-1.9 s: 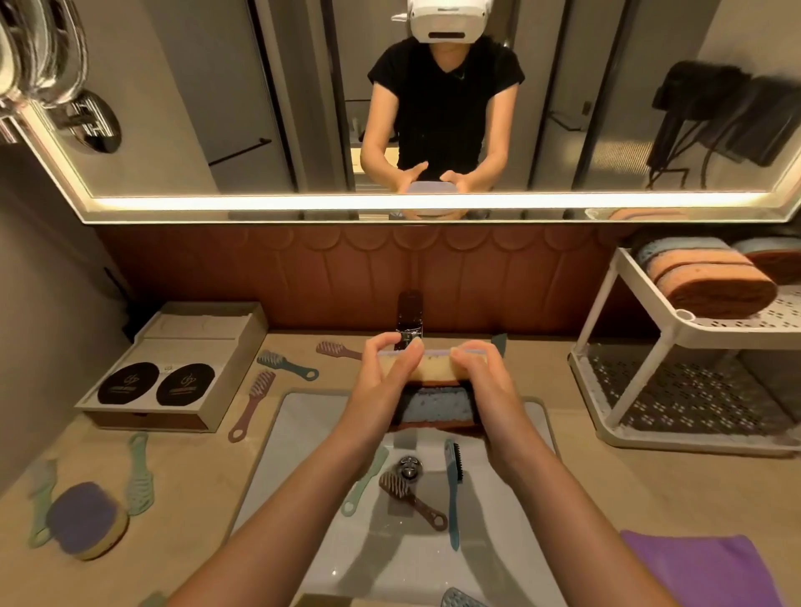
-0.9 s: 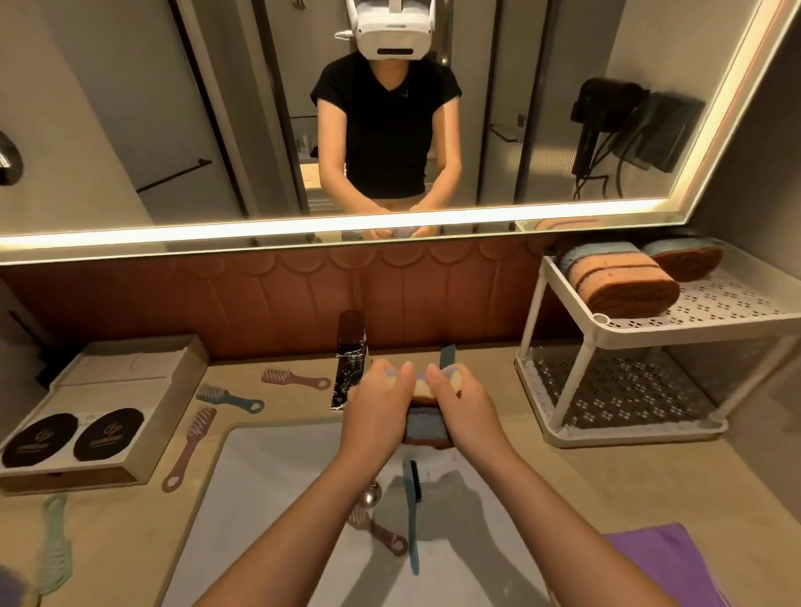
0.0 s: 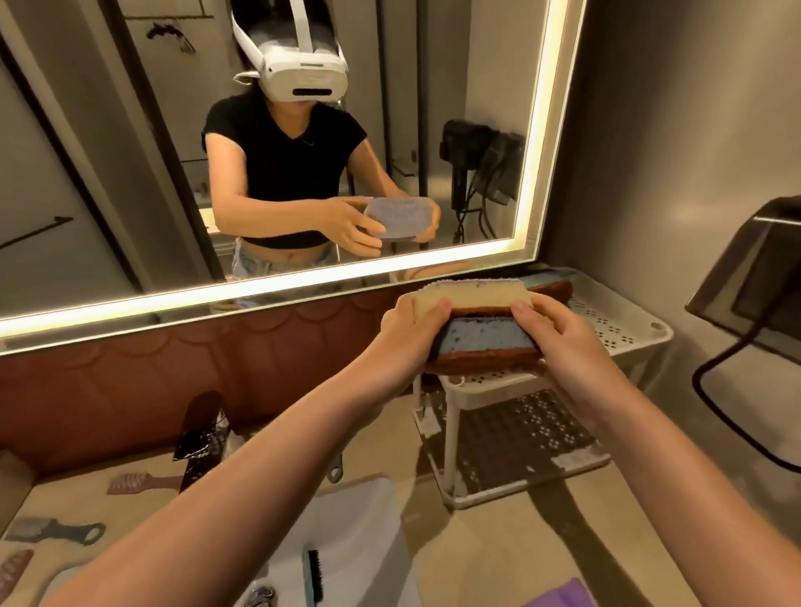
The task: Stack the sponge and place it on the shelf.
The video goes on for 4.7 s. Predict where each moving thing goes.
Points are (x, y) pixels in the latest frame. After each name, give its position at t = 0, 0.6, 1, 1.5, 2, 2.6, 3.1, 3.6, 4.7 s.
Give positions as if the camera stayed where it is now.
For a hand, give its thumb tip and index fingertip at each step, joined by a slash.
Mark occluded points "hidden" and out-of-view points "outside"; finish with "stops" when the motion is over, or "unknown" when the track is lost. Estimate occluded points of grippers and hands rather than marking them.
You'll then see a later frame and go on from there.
yellow and blue sponge stack: (481, 328) (576, 292) (566, 315) (551, 322) (551, 319) (568, 303) stops
left hand: (449, 294)/(444, 294) (507, 326)/(488, 286) (505, 321)/(487, 286) (506, 321)/(487, 284) (507, 324)/(486, 288) (387, 396)/(387, 396) outside outside outside
right hand: (512, 300)/(501, 291) (618, 275)/(643, 266) (593, 283)/(604, 285) (569, 288)/(573, 303) (582, 275)/(593, 282) (415, 362)/(411, 368) outside outside outside

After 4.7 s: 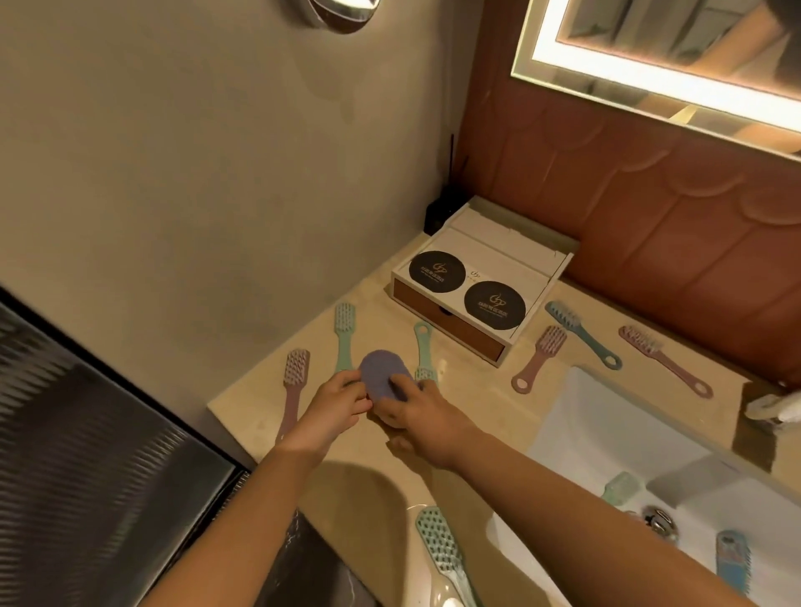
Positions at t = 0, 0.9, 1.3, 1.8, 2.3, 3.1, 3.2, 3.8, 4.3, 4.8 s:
yellow sponge with purple face: (384, 378) (575, 451) (739, 515) outside outside hidden hidden outside hidden hidden
left hand: (362, 383)/(371, 372) (591, 432)/(558, 422) (795, 497)/(709, 457) outside outside unknown
right hand: (392, 429)/(372, 400) (605, 440)/(591, 409) (797, 484)/(773, 505) outside outside unknown

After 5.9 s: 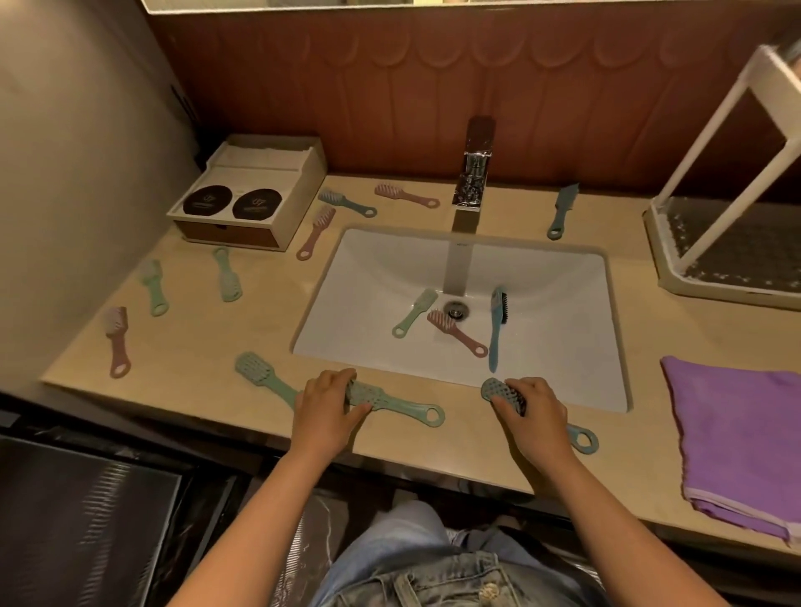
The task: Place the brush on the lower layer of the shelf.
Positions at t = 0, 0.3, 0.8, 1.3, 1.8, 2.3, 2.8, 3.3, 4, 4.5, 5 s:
blue-grey scrub brush: (536, 413) (537, 416) (543, 351) (668, 304) (763, 272) (732, 278) stops
green scrub brush: (393, 403) (396, 392) (432, 320) (552, 298) (627, 280) (647, 284) (712, 264) (789, 282) (765, 261) (731, 272) (738, 277)
left hand: (368, 397)/(354, 365) (372, 394)/(352, 384) (410, 332)/(391, 323) (511, 273)/(518, 262) (579, 258)/(580, 259) (599, 263)/(600, 265) (658, 249)/(658, 246) (765, 191)/(749, 171) (780, 174)/(776, 169) stops
right hand: (495, 396)/(505, 384) (499, 393)/(505, 386) (527, 340)/(532, 326) (665, 297)/(662, 279) (731, 263)/(732, 253) (701, 275)/(698, 275) (720, 261)/(707, 250) (761, 277)/(764, 266) (737, 251)/(734, 240) (710, 267)/(698, 257) (731, 268)/(722, 261)

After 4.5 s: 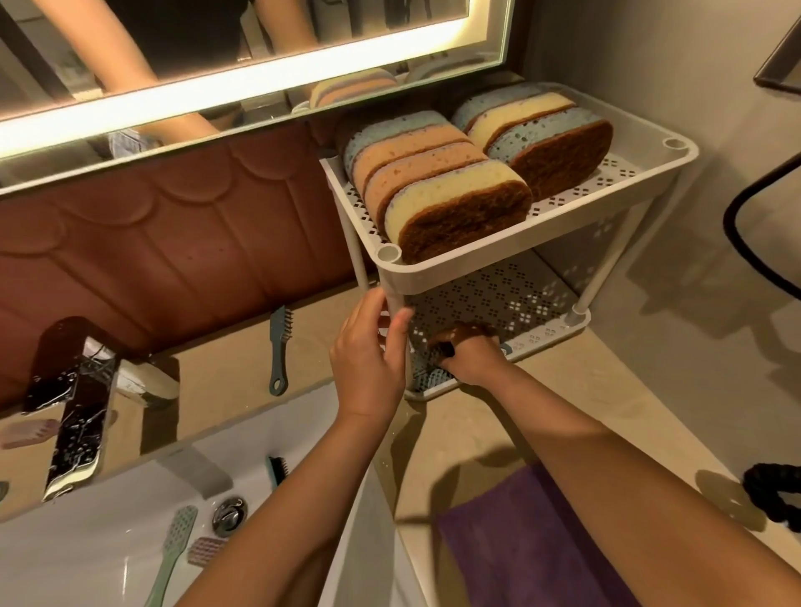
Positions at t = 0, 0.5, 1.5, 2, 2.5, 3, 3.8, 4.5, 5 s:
pink scrub brush: (210, 553) (210, 553) (210, 553) (202, 562) (207, 555) (241, 533) (272, 550) (366, 461) (468, 330)
green scrub brush: (170, 556) (170, 556) (170, 556) (173, 566) (183, 554) (206, 522) (171, 572) (275, 474) (335, 412)
left hand: (405, 304)/(405, 287) (411, 296)/(410, 289) outside outside (141, 594)/(139, 582) (189, 527)/(166, 514) (139, 573)/(113, 571) (254, 480)/(243, 448) (334, 409)/(324, 386)
right hand: (437, 353)/(425, 343) (439, 381)/(432, 368) (256, 600)/(266, 596) (197, 576)/(215, 540) (193, 565)/(213, 533) (219, 513)/(238, 492) (265, 527)/(260, 527) (349, 457)/(359, 424) (447, 339)/(452, 318)

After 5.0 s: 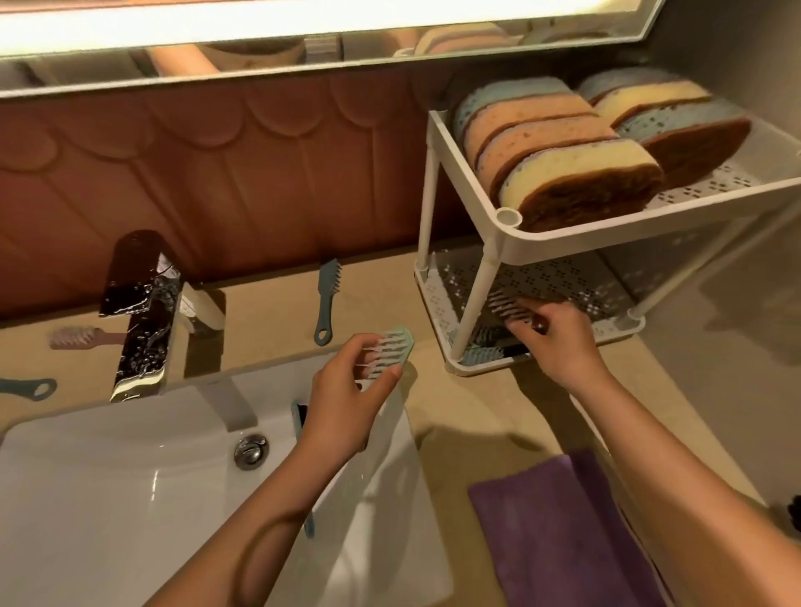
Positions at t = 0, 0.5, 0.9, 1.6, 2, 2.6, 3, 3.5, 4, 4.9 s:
pink scrub brush: (523, 314) (471, 314) (487, 313) (487, 313) (487, 313) hidden hidden hidden hidden hidden
green scrub brush: (383, 369) (380, 385) (396, 378) (491, 368) (527, 350) (488, 306) (485, 311) (482, 308) hidden hidden
left hand: (398, 364)/(392, 341) (396, 369)/(392, 347) (407, 360)/(393, 328) (491, 346)/(471, 363) (500, 294)/(476, 262) (481, 283)/(479, 274) (481, 285)/(483, 275) (483, 284)/(481, 273) (449, 344)/(434, 328) outside
right hand: (508, 319)/(513, 299) (473, 308)/(465, 295) (485, 317)/(470, 301) (495, 379)/(495, 329) (535, 350)/(532, 331) (473, 277)/(478, 268) (474, 284)/(474, 278) (485, 292)/(481, 287) (477, 380)/(464, 375) outside

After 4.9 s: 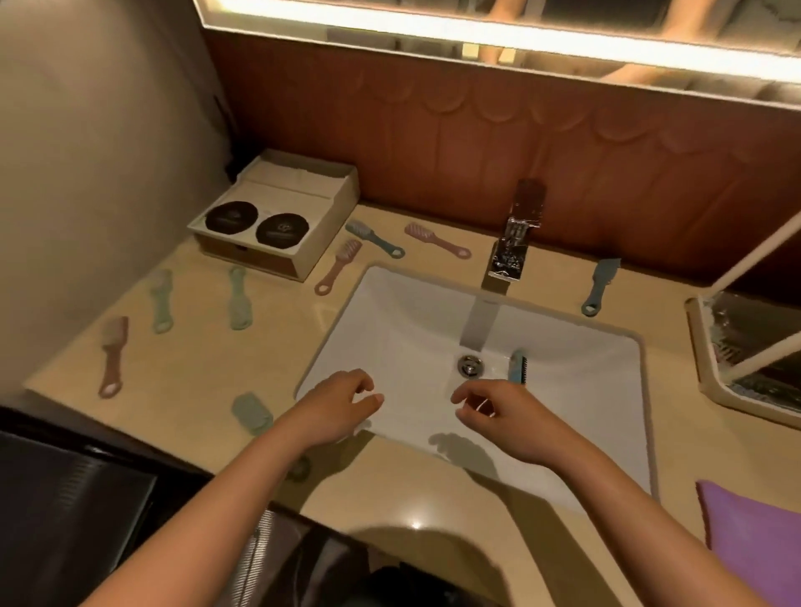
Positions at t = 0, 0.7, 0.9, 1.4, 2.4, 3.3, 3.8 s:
green scrub brush: (267, 431) (261, 428) (240, 394) (237, 349) (236, 343) (408, 348) (567, 397)
pink scrub brush: (338, 267) (338, 267) (338, 267) (338, 267) (343, 303) (453, 366) (569, 403)
left hand: (383, 393)/(376, 386) (271, 395)/(234, 393) (254, 368)/(234, 353) (251, 351)/(249, 338) (254, 343)/(250, 332) (418, 320)/(416, 327) (566, 366)/(564, 374)
right hand: (454, 403)/(445, 395) (336, 390)/(335, 391) (332, 369)/(332, 374) (319, 308)/(318, 294) (323, 317)/(331, 338) (486, 391)/(483, 412) (593, 392)/(601, 360)

